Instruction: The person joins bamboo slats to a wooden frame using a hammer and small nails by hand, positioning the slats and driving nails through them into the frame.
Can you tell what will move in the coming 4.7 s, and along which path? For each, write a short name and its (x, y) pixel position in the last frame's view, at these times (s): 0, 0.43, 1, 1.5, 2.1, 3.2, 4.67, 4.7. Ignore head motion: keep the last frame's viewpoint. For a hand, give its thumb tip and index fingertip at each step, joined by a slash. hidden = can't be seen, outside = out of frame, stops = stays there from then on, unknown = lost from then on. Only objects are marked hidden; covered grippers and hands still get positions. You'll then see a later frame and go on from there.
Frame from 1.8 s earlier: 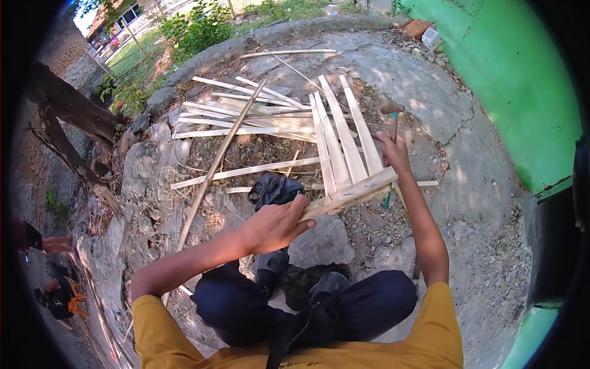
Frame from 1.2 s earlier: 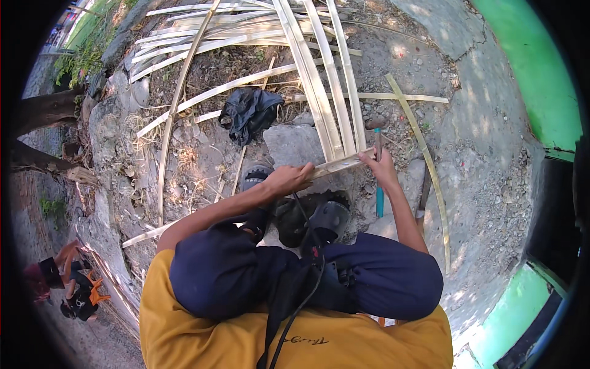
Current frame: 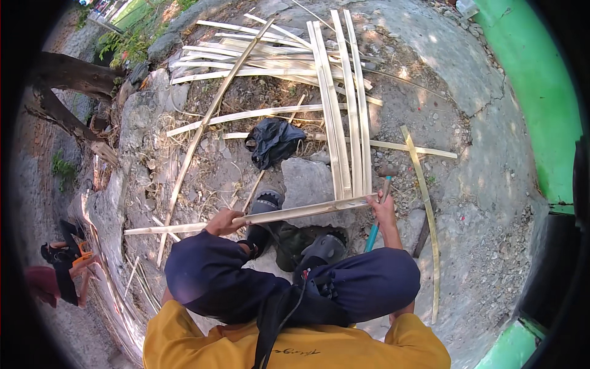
bamboo slat panel with crossbar: (343, 143) (382, 137) (315, 146) (326, 138) (324, 144) (321, 146) stops
hammer with teal handle: (379, 212) (429, 209) (355, 214) (379, 167) (352, 158) (325, 233) (319, 231) (319, 230)
left hand: (248, 222)/(243, 218) (282, 230)/(273, 226) (212, 196)/(212, 187) (294, 146)/(287, 129) (315, 152)/(309, 135) (305, 223)/(325, 182) (297, 217)/(329, 193) (298, 218)/(328, 192)
right hand: (367, 194)/(379, 193) (415, 188)/(424, 187) (346, 194)/(353, 198) (371, 152)/(371, 145) (345, 142)/(346, 136) (323, 234)/(326, 224) (316, 232)/(319, 224) (317, 233)/(319, 225)

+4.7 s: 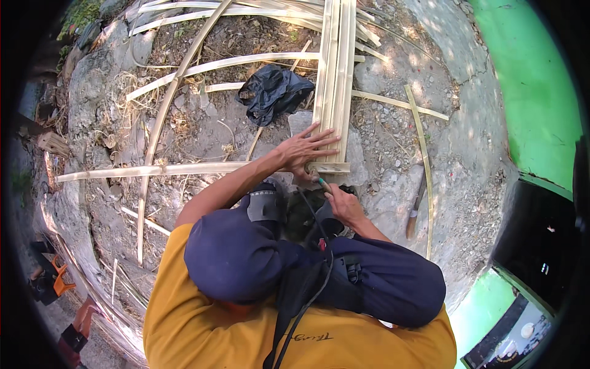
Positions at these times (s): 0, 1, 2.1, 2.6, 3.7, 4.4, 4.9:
hammer with teal handle: (330, 191) (343, 196) (342, 185) (341, 186) (338, 183) (344, 191) (372, 187)
left hand: (306, 180)/(343, 150) (280, 155)/(268, 160) (281, 154)/(269, 159) (281, 153)/(270, 158) (278, 153)/(272, 157) (280, 150)/(272, 156) (278, 154)/(270, 157)
right hand: (328, 194)/(330, 185) (326, 195)/(329, 187) (334, 186)/(338, 182) (335, 183)/(337, 180) (335, 182)/(338, 178) (335, 182)/(339, 179) (362, 176)/(365, 175)

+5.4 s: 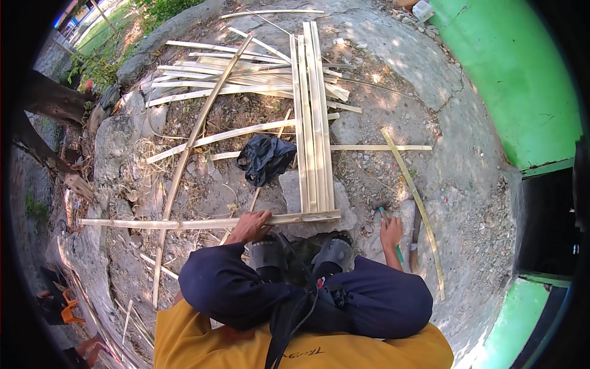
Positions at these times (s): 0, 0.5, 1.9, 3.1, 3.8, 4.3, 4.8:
bamboo slat panel with crossbar: (315, 146) (322, 120) (360, 5) (324, 168) (332, 172) stops
left hand: (272, 225)/(269, 212) (256, 192)/(247, 182) unknown
right hand: (384, 216)/(390, 213) (349, 167)/(358, 145) (478, 68)/(386, 31) (371, 208)/(365, 203) (341, 235)/(365, 201) (350, 227)/(373, 200) (353, 223)/(370, 200)

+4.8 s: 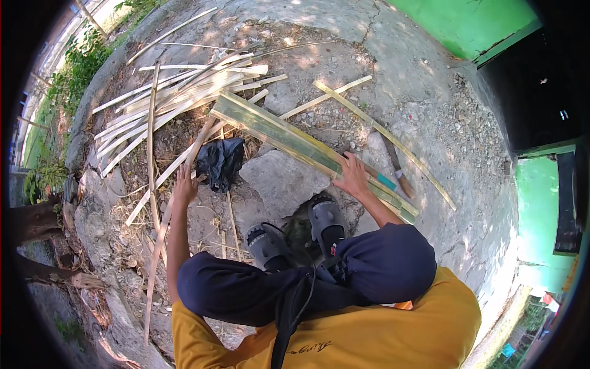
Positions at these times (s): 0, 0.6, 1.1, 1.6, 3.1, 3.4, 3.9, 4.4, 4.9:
bamboo slat panel with crossbar: (290, 140) (293, 141) (290, 142) (298, 140) (327, 181) stops
hammer with teal handle: (372, 172) (372, 172) (372, 172) (372, 172) (376, 164) (373, 154) stops
single greenish bamboo slat: (392, 138) (392, 138) (392, 138) (392, 138) (392, 138) (392, 138) (400, 139) (360, 150) (355, 209)
left hand: (197, 177)/(189, 158) (223, 178)/(215, 157) (245, 177)/(241, 161) (205, 176)/(195, 168) (219, 254)/(218, 249) (210, 247)/(209, 242) (209, 234)/(209, 231) (229, 154)/(224, 141) (249, 157)/(245, 150)
right hand: (335, 180)/(339, 152) (338, 180)/(338, 163) (343, 168)/(343, 166) (347, 175)/(346, 169) (404, 195)/(405, 191) (406, 156)/(407, 158) (383, 136)/(390, 129) (365, 168)/(371, 156) (339, 210)/(343, 200)

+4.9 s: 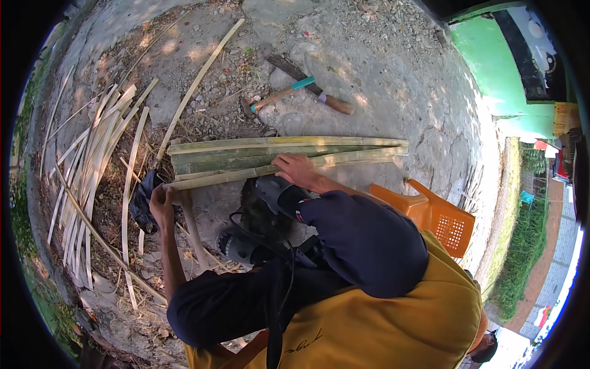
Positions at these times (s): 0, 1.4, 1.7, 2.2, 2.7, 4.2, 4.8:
single greenish bamboo slat: (286, 167) (226, 218) (239, 211) (240, 206) (208, 227) (209, 229) (211, 239)
left hand: (165, 188)/(158, 184) (176, 188)/(172, 186) (165, 210)/(158, 199) (173, 198)/(163, 194) (185, 188)/(175, 185) (190, 181)/(173, 187) (191, 176)/(175, 184)
right hand: (274, 175)/(271, 162) (302, 177)/(293, 166) (298, 180)/(286, 167) (237, 184)/(220, 175) (238, 182)/(225, 174) (238, 181)/(228, 177) (174, 182)/(170, 186)

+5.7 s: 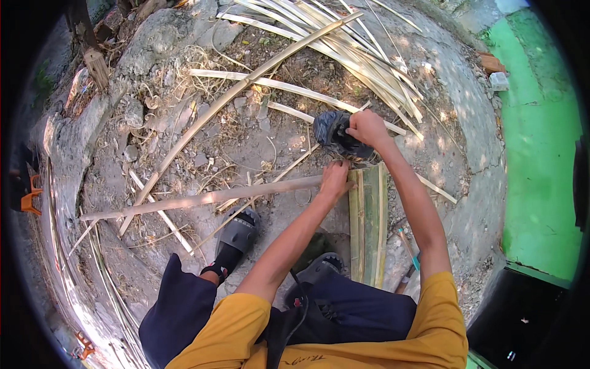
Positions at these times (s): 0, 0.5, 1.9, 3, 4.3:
single greenish bamboo slat: (355, 223) (358, 233) stops
right hand: (354, 127)/(358, 128) (339, 133)/(340, 131) (369, 186)/(371, 178) (362, 175)/(365, 175) (361, 176)/(363, 175)

